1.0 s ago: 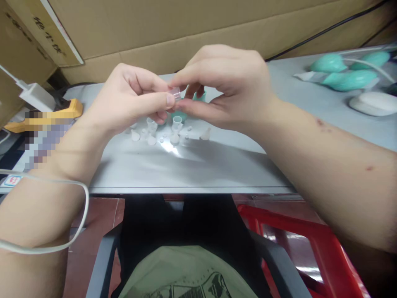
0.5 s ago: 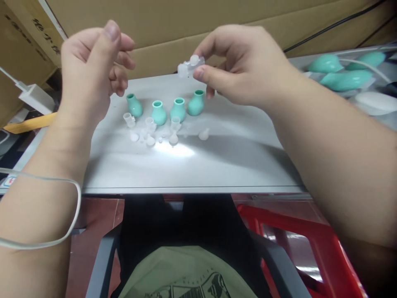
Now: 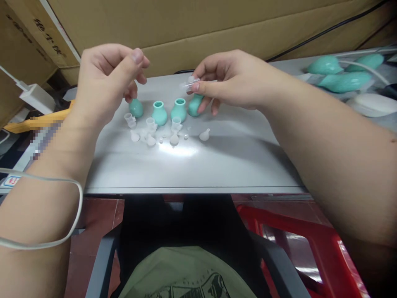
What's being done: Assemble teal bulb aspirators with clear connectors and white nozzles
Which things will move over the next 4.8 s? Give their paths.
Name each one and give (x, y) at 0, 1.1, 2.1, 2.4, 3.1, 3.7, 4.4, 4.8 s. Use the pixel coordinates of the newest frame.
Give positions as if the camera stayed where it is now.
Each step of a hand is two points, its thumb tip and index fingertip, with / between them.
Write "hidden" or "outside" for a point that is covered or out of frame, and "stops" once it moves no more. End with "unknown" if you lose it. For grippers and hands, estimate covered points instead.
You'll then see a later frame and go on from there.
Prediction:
clear plastic connector: (191, 84) (188, 49) (181, 74) (177, 80) (176, 88) (178, 91) (178, 85) (178, 92)
teal rubber bulb: (195, 105) (164, 94) (149, 84) (148, 86) (149, 92) (151, 95) (153, 92) (154, 97)
left hand: (127, 54)/(143, 67) (174, 115)/(172, 97) (159, 100)/(155, 82) (171, 97)/(152, 86) (169, 100)/(164, 91) (173, 108)/(164, 95) (171, 103)/(164, 89) (172, 103)/(163, 99)
right hand: (186, 93)/(190, 86) (173, 56)/(192, 51) (161, 76)/(184, 75) (165, 86)/(179, 79) (165, 97)/(180, 92) (164, 100)/(179, 94) (165, 89)/(185, 92) (161, 104)/(184, 99)

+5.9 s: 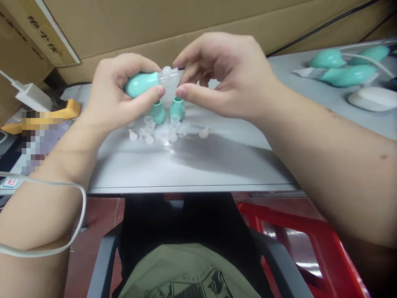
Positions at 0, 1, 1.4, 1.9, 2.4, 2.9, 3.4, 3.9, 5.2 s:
clear plastic connector: (169, 78) (153, 72) (157, 79) (164, 86) (165, 84) (167, 83) (167, 86) (168, 87) (167, 94)
teal rubber bulb: (141, 84) (130, 83) (133, 86) (139, 93) (141, 92) (142, 92) (143, 94) (143, 95) (148, 101)
white tapered nozzle: (204, 132) (204, 132) (202, 118) (185, 78) (182, 79) (184, 79) (181, 85) (181, 85) (178, 92)
left hand: (167, 91)/(158, 82) (158, 91)/(148, 82) (162, 93)/(152, 86) (169, 99)/(157, 92) (172, 98)/(157, 91) (175, 101)/(158, 92) (177, 103)/(160, 97) (176, 100)/(162, 96) (164, 98)/(162, 95)
right hand: (167, 92)/(177, 79) (205, 136)/(201, 135) (192, 128)/(197, 122) (182, 99)/(188, 79) (168, 94)/(182, 80) (173, 90)/(177, 86) (172, 87)/(173, 89) (173, 87)/(174, 91) (173, 96)/(185, 100)

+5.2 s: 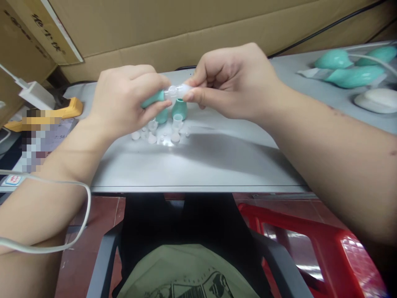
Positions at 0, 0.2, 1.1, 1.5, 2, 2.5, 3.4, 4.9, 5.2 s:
clear plastic connector: (172, 93) (172, 93) (176, 62) (182, 59) (203, 79) (202, 75) stops
teal rubber bulb: (153, 99) (152, 99) (170, 84) (178, 88) (198, 94) stops
white tapered nozzle: (184, 90) hidden hidden hidden (210, 62) (208, 55) stops
white tapered nozzle: (176, 137) (176, 137) (176, 137) (176, 137) (176, 137) (176, 137) (177, 136) (169, 97) (173, 97)
small clear valve: (187, 134) (187, 134) (187, 134) (187, 134) (187, 134) (187, 134) (187, 131) (186, 85) (180, 87)
left hand: (168, 97)/(166, 94) (169, 95)/(167, 91) (174, 110)/(173, 74) (177, 94)/(187, 43) (178, 85)/(176, 80) (177, 134)/(183, 130) (172, 133)/(174, 140) (173, 107)/(172, 88) (180, 107)/(177, 88)
right hand: (178, 95)/(191, 99) (168, 96)/(191, 97) (130, 96)/(154, 84) (162, 105)/(188, 75) (195, 101)/(204, 83) (209, 102)/(225, 95) (198, 131)/(188, 137) (182, 88)/(188, 80) (164, 87)/(180, 87)

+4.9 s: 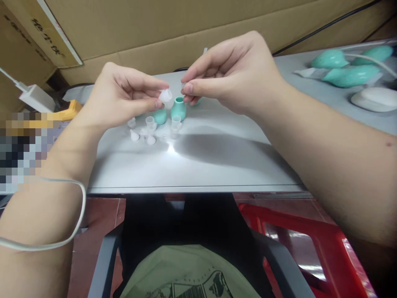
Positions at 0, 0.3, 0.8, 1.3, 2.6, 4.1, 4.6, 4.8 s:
white tapered nozzle: (166, 99) (170, 98) (170, 96) (170, 96) (172, 98) (176, 137) stops
small clear valve: (182, 87) (175, 89) (173, 86) (173, 87) hidden hidden hidden hidden
left hand: (170, 109)/(170, 90) (177, 109)/(174, 89) (181, 104)/(172, 87) (181, 100)/(171, 90) (169, 100)/(162, 110) (170, 134)/(174, 142) (173, 125)/(180, 129) (169, 128)/(179, 128)
right hand: (179, 90)/(184, 82) (160, 90)/(176, 89) (170, 90)/(175, 87) (161, 89)/(176, 91) (165, 101)/(174, 91) (197, 120)/(191, 125) (193, 123)/(190, 130) (196, 124)/(193, 131)

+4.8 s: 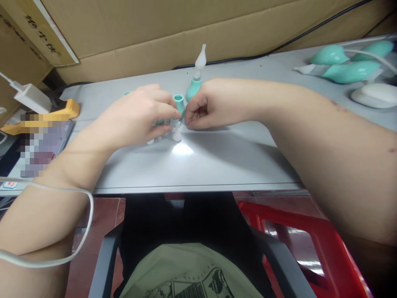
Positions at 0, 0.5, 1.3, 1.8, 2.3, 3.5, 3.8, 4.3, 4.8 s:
clear plastic connector: (176, 123) (176, 124) (175, 124) (160, 91) (166, 91) (169, 92) (170, 92) (173, 89) (171, 94)
small clear cap: hidden hidden hidden (182, 92) (175, 89) (175, 92) (175, 93) (177, 92) (171, 98)
left hand: (168, 127)/(178, 127) (171, 123)/(176, 126) (170, 124)/(178, 125) (173, 80)/(174, 72) (173, 94)/(171, 76) (187, 94)/(176, 76) (178, 95)/(177, 76) (176, 95)/(180, 76) (180, 89)/(181, 82)
right hand: (195, 123)/(192, 130) (190, 127)/(193, 129) (187, 128)/(190, 130) (179, 97)/(182, 92) (173, 91)/(179, 86) (165, 99)/(177, 93) (162, 102)/(177, 96) (161, 97)/(182, 87) (167, 96)/(166, 90)

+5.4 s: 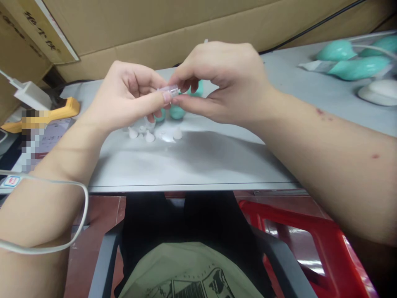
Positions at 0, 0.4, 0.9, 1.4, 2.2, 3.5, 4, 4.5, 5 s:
clear plastic connector: (169, 92) (170, 88) (170, 80) (167, 89) (172, 75) (174, 99) (174, 94) (176, 77) (174, 75)
teal rubber bulb: (177, 111) (177, 111) (177, 111) (175, 108) (176, 99) (136, 77) (138, 80) (144, 86) (144, 85)
small clear cap: (170, 88) (171, 83) (172, 77) (171, 84) (178, 67) (176, 94) (175, 89) (178, 69) (177, 67)
left hand: (199, 87)/(174, 99) (191, 83)/(167, 96) (171, 68)/(167, 77) (159, 72)/(154, 71) (155, 94)/(160, 59) (159, 96)/(144, 75) (162, 99)/(153, 77) (173, 102)/(157, 85) (173, 96)/(159, 87)
right hand: (163, 103)/(168, 96) (162, 97)/(163, 89) (170, 87)/(168, 81) (160, 100)/(170, 89) (161, 90)/(177, 76) (177, 105)/(173, 99) (175, 98)/(171, 93) (171, 82)/(175, 74) (163, 95)/(175, 76)

